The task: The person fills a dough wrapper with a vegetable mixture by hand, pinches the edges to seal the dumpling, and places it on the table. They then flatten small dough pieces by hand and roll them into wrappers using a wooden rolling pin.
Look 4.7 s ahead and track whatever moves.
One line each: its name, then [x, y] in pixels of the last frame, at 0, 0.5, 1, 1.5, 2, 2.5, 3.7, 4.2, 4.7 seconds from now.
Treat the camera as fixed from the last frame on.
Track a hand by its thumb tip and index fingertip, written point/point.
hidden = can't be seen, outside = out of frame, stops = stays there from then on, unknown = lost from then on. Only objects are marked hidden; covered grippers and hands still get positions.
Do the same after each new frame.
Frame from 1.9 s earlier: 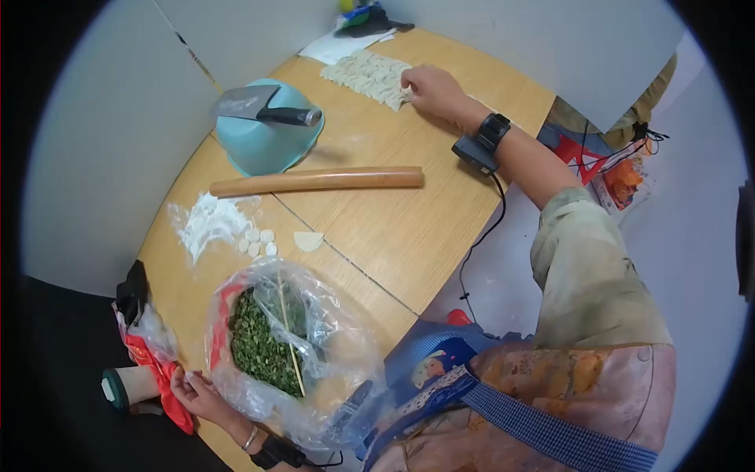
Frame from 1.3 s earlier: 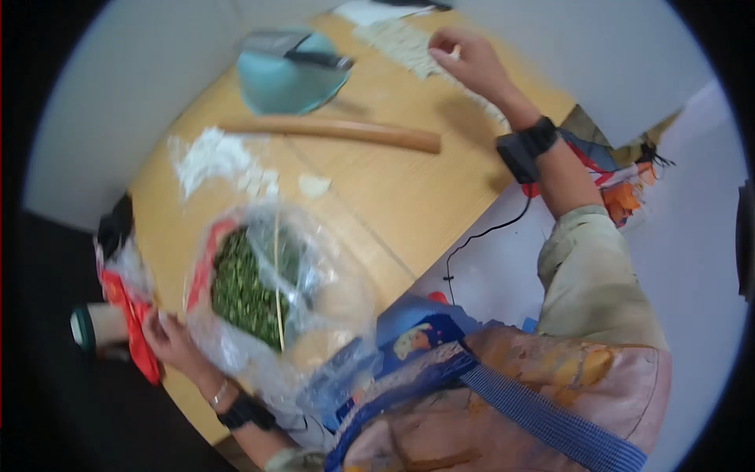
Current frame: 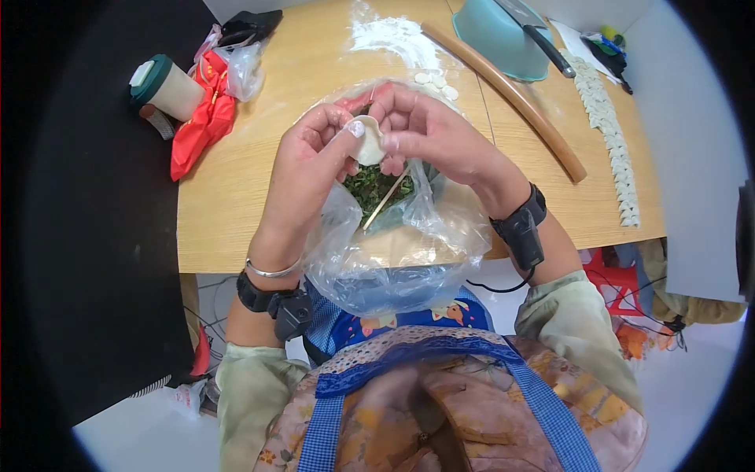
round dumpling wrapper: [367, 140] [376, 138] [387, 126] [355, 141] [316, 121] [318, 123] [350, 144] [359, 152] [318, 133]
left hand: [359, 127]/[360, 128] [350, 120]/[370, 130] [337, 114]/[371, 112] [347, 132]/[374, 113] [287, 116]/[321, 98] [297, 117]/[325, 101] [330, 133]/[358, 120] [341, 132]/[373, 118] [292, 123]/[332, 110]
right hand: [379, 134]/[372, 132] [398, 121]/[389, 130] [397, 114]/[382, 121] [413, 95]/[395, 110] [390, 163]/[385, 141] [382, 153]/[378, 146] [382, 136]/[376, 128] [379, 151]/[368, 134] [391, 150]/[385, 137]

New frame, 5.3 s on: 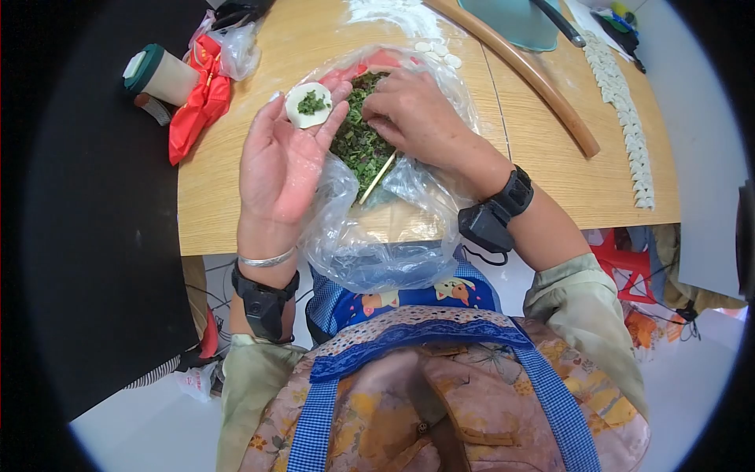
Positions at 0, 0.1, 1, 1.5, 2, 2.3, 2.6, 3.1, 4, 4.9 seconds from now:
round dumpling wrapper: [309, 105] [310, 106] [349, 117] [334, 110] [341, 114] [349, 113] [356, 102] [353, 84] [351, 95] [354, 96]
left hand: [278, 95]/[322, 77] [281, 95]/[322, 78] [318, 98]/[354, 78] [303, 94]/[339, 76] [310, 101]/[349, 83] [363, 123]/[368, 91] [371, 111]/[382, 87] [352, 91]/[365, 74] [357, 100]/[365, 84] [357, 99]/[362, 85]
right hand: [375, 126]/[370, 115] [375, 118]/[371, 109] [373, 109]/[362, 98] [376, 110]/[368, 91] [370, 117]/[371, 105] [375, 109]/[381, 98] [381, 98]/[391, 85] [383, 99]/[397, 79] [375, 113]/[371, 90] [373, 115]/[370, 91]

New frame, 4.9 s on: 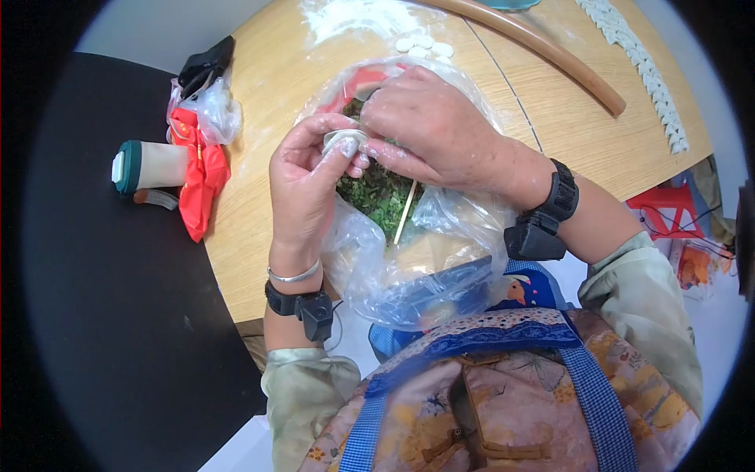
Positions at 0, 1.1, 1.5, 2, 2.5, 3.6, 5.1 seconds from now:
round dumpling wrapper: [343, 140] [349, 143] [352, 143] [352, 147] [354, 146] [358, 148] [367, 145]
left hand: [348, 142]/[349, 123] [350, 145]/[343, 125] [355, 148]/[348, 130] [356, 150]/[349, 130] [362, 151]/[354, 131] [371, 154]/[363, 128] [371, 158]/[366, 129]
right hand: [373, 156]/[359, 129] [378, 143]/[378, 129] [372, 148]/[374, 131] [371, 151]/[368, 130] [373, 148]/[373, 130] [373, 150]/[373, 131] [385, 146]/[375, 127]

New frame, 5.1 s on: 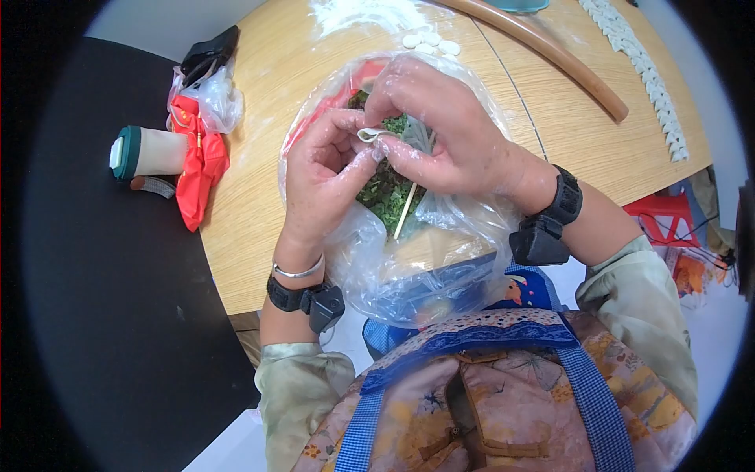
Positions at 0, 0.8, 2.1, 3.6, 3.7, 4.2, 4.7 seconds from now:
round dumpling wrapper: [372, 137] [368, 138] [388, 176] [375, 151] [369, 147] [354, 139] [351, 135]
left hand: [375, 151]/[372, 121] [375, 151]/[372, 122] [386, 166]/[384, 154] [369, 147]/[372, 136] [366, 142]/[369, 131] [359, 134]/[363, 122] [352, 131]/[362, 124]
right hand: [391, 138]/[382, 118] [382, 138]/[377, 123] [378, 141]/[389, 145] [370, 134]/[386, 136] [369, 133]/[383, 137] stops

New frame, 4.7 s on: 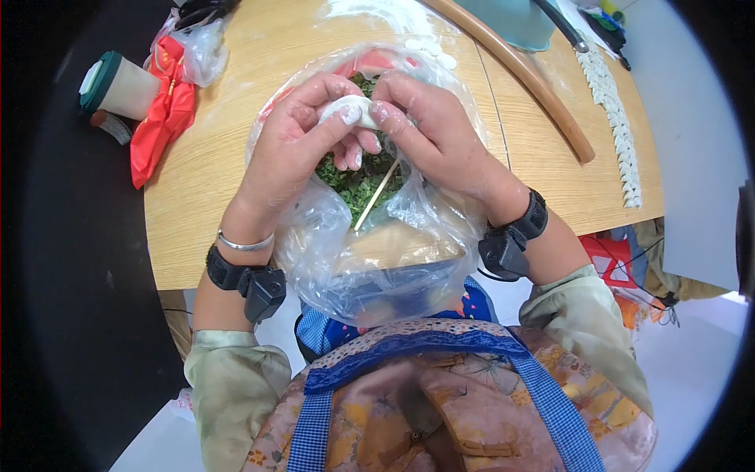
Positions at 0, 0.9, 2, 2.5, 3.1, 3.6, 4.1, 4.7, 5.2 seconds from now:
round dumpling wrapper: [352, 112] [352, 99] [361, 104] [373, 100] [510, 121] [617, 120] [609, 113] [608, 113] hidden
left hand: [355, 108]/[363, 104] [350, 117]/[353, 82] [353, 116]/[352, 87] [351, 119]/[350, 85] [333, 108]/[337, 94] [341, 102]/[346, 98] [337, 103]/[341, 99] [334, 103]/[338, 100] [326, 96]/[332, 93]
right hand: [376, 108]/[381, 118] [377, 112]/[382, 116] [372, 120]/[375, 95] [379, 113]/[374, 83] [518, 131]/[528, 102] [622, 120]/[624, 117] [612, 114]/[611, 112] [612, 114]/[612, 112] [602, 182]/[605, 175]

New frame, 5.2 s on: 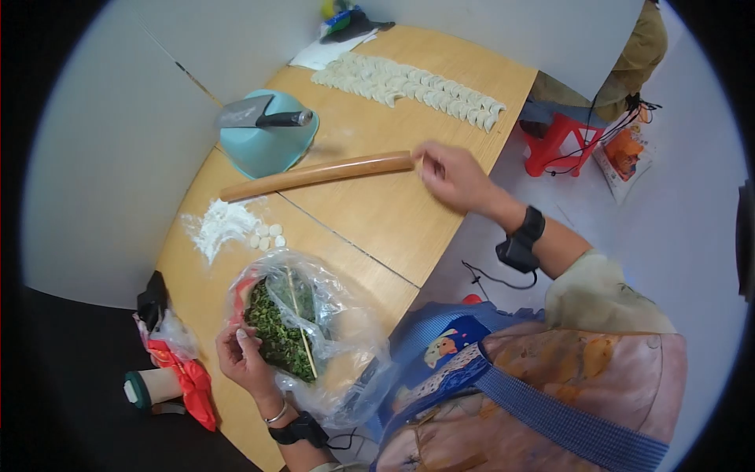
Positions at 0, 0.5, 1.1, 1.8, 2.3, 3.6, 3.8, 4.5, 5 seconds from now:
clear plastic bag of chopped greens: [304, 334] [304, 334] [296, 337] [269, 326] [228, 414] [231, 424] stops
bunch of small dough pieces: [268, 236] [268, 236] [268, 236] [268, 236] [268, 236] hidden hidden [283, 280] [298, 276]
left hand: [238, 331]/[240, 326] [214, 351]/[193, 343] [250, 377]/[238, 367] [221, 379]/[205, 368] [200, 456]/[193, 446] [289, 233]/[272, 215] [287, 242]/[279, 229] [291, 278]/[271, 268] [278, 300]/[269, 287]
right hand: [423, 169]/[420, 161] [421, 188]/[422, 184] [417, 196]/[419, 196] [410, 204]/[415, 201] [412, 209]/[414, 204] [414, 211]/[419, 207] [390, 221]/[394, 216] [287, 283]/[267, 274] [296, 271]/[284, 266]

